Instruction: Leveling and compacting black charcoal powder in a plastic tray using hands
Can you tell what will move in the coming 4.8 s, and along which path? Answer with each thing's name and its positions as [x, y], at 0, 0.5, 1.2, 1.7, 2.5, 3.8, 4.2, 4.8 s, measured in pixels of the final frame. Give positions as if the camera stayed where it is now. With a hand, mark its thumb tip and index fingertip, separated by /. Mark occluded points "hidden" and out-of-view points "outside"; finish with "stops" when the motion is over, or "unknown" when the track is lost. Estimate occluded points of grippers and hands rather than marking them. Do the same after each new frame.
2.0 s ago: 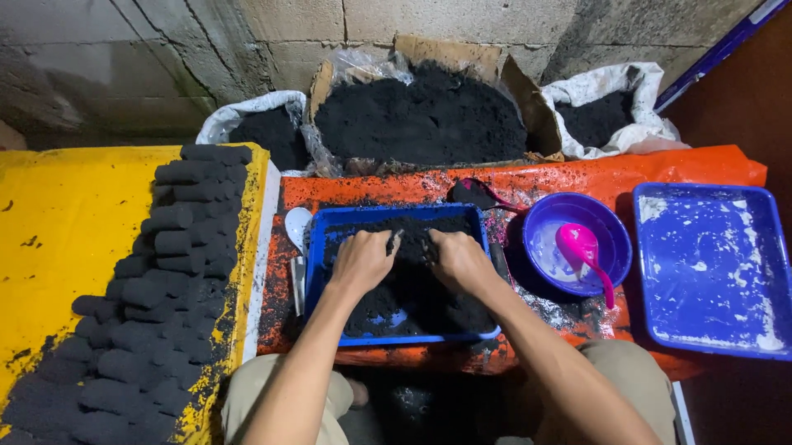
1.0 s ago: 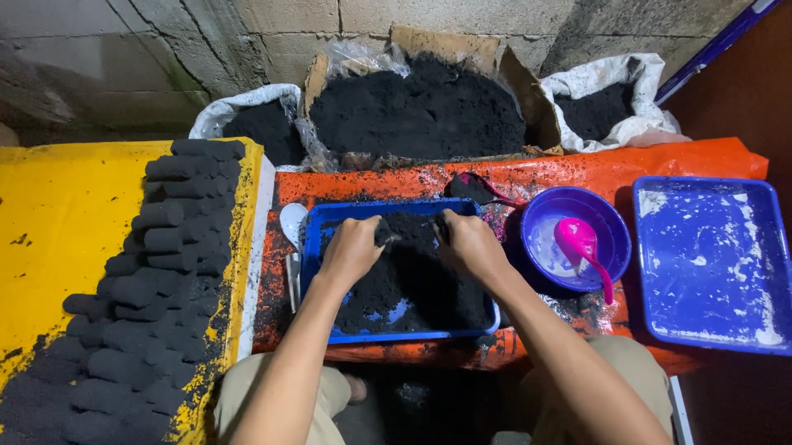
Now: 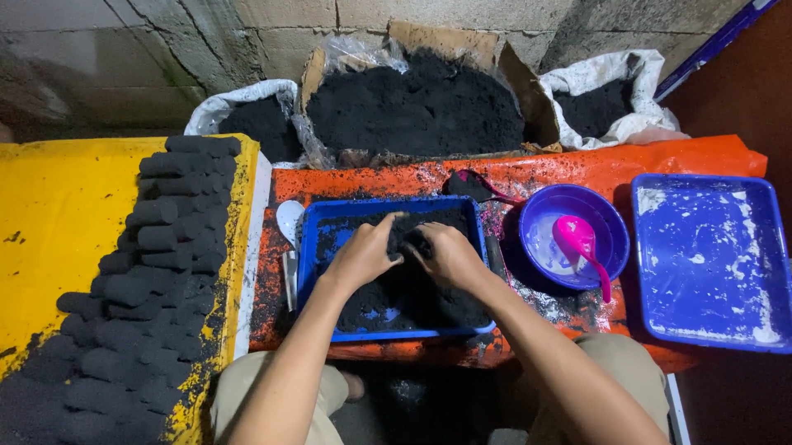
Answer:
left hand: [404, 256]/[397, 216] [369, 253]/[372, 226] [398, 282]/[379, 237] [378, 276]/[391, 254] [384, 277]/[390, 251] [398, 298]/[398, 246] [384, 284]/[392, 256] [390, 262]/[387, 237]
right hand: [409, 253]/[410, 239] [534, 167]/[576, 132] [403, 314]/[409, 244] [420, 276]/[419, 268] [413, 279]/[405, 262] [404, 299]/[404, 243] [414, 282]/[411, 262] [426, 266]/[420, 249]

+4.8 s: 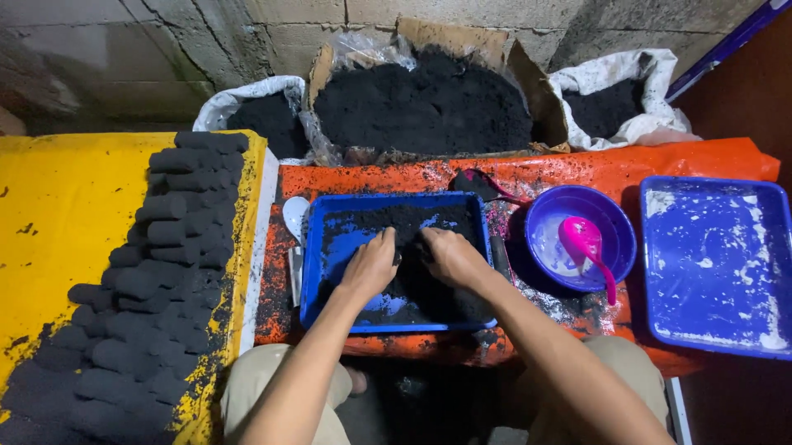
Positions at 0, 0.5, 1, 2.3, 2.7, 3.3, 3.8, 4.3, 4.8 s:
left hand: [395, 260]/[393, 234] [382, 233]/[381, 218] [386, 234]/[379, 207] [386, 232]/[385, 238] [380, 225]/[380, 211] [379, 225]/[377, 210] [373, 236]/[383, 216] [373, 227]/[378, 213] [364, 240]/[377, 221]
right hand: [431, 264]/[426, 247] [435, 234]/[424, 221] [431, 226]/[433, 227] [433, 222]/[437, 227] [433, 240]/[438, 213] [429, 227]/[430, 218] [437, 236]/[435, 226] [395, 285]/[393, 246] [427, 258]/[422, 231]

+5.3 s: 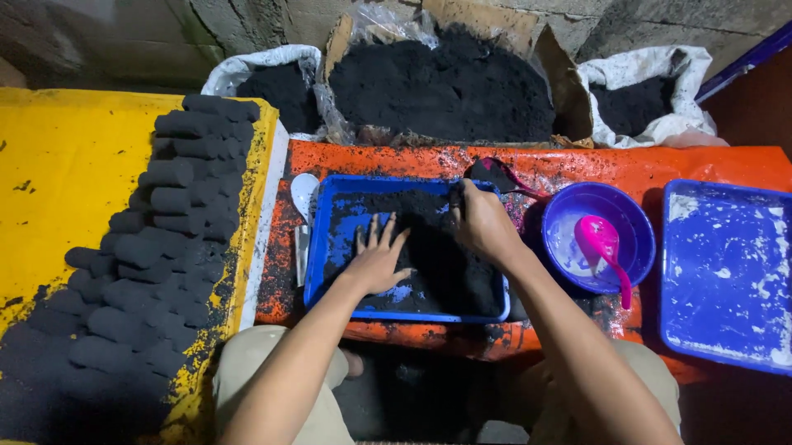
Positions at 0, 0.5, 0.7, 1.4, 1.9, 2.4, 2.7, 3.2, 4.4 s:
left hand: [412, 270]/[409, 230] [402, 256]/[404, 240] [415, 253]/[411, 249] [384, 223]/[389, 210] [389, 227]/[392, 201] [395, 211]/[390, 212] [387, 219]/[389, 195] [390, 216]/[395, 199] [401, 237]/[387, 204]
right hand: [456, 208]/[457, 202] [457, 204]/[462, 205] [460, 210]/[459, 206] [455, 210]/[459, 210] [455, 226]/[454, 199] [445, 207]/[444, 199] [455, 228]/[450, 202] [455, 223]/[453, 215] [421, 288]/[413, 249]

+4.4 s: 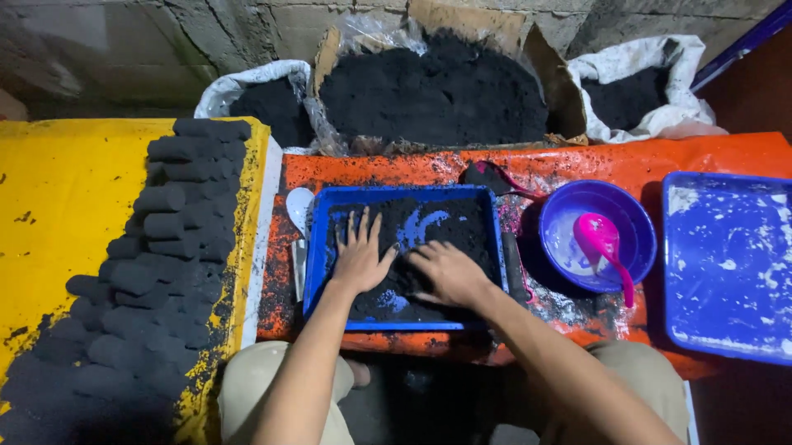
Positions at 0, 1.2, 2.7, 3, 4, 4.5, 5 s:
black charcoal powder mixture: [408, 256] [426, 264] [412, 263] stops
left hand: [396, 248]/[380, 216] [401, 306]/[409, 251] [403, 309]/[410, 243] [392, 294]/[408, 252] [391, 256]/[395, 233] [392, 247]/[391, 237] [402, 236]/[386, 245]
right hand: [419, 298]/[409, 259] [481, 296]/[454, 244] [419, 314]/[419, 238] [429, 301]/[417, 254] [453, 255]/[447, 222] stops

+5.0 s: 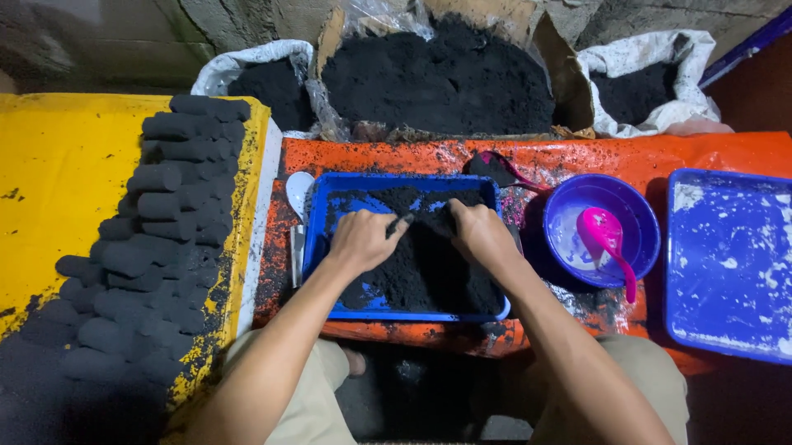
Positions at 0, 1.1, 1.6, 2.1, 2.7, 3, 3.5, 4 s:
left hand: [408, 225]/[390, 234] [397, 233]/[386, 207] [407, 265]/[410, 240] [405, 238]/[400, 225] [403, 229]/[401, 214] [396, 223]/[401, 205] [394, 215]/[391, 208] [380, 226]/[383, 204]
right hand: [460, 243]/[454, 211] [410, 288]/[404, 249] [451, 247]/[444, 210] [460, 244]/[449, 201] [453, 242]/[447, 200] [462, 234]/[459, 206] [447, 218]/[449, 214] [442, 214]/[452, 224]

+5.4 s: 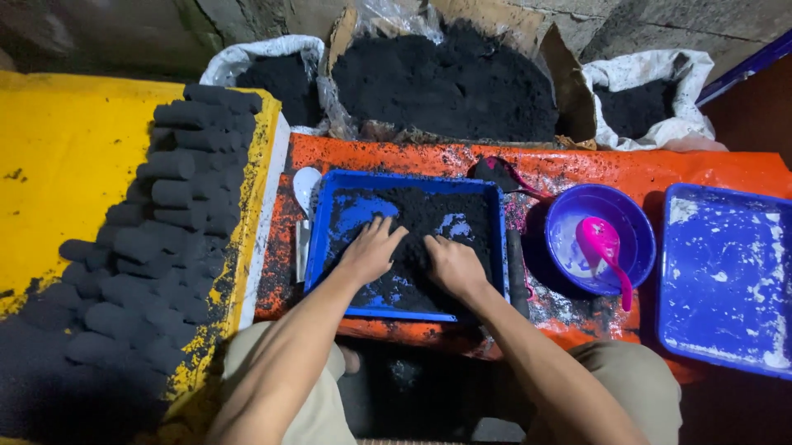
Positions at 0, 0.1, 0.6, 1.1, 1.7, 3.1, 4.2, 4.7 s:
black charcoal powder mixture: [416, 248] [416, 248] [426, 249] [420, 248] [421, 248] [420, 249] [430, 255] [429, 254]
left hand: [390, 259]/[404, 232] [391, 259]/[402, 231] [384, 225]/[392, 193] [383, 214]/[376, 209] [376, 222]/[384, 189] [397, 206]/[384, 215] [410, 305]/[424, 233] [404, 275]/[413, 243]
right hand: [431, 262]/[431, 250] [433, 260]/[438, 243] [478, 229]/[475, 201] [466, 230]/[461, 206] [460, 229]/[459, 204] [463, 230]/[466, 222] [473, 321]/[461, 238] [455, 297]/[447, 256]

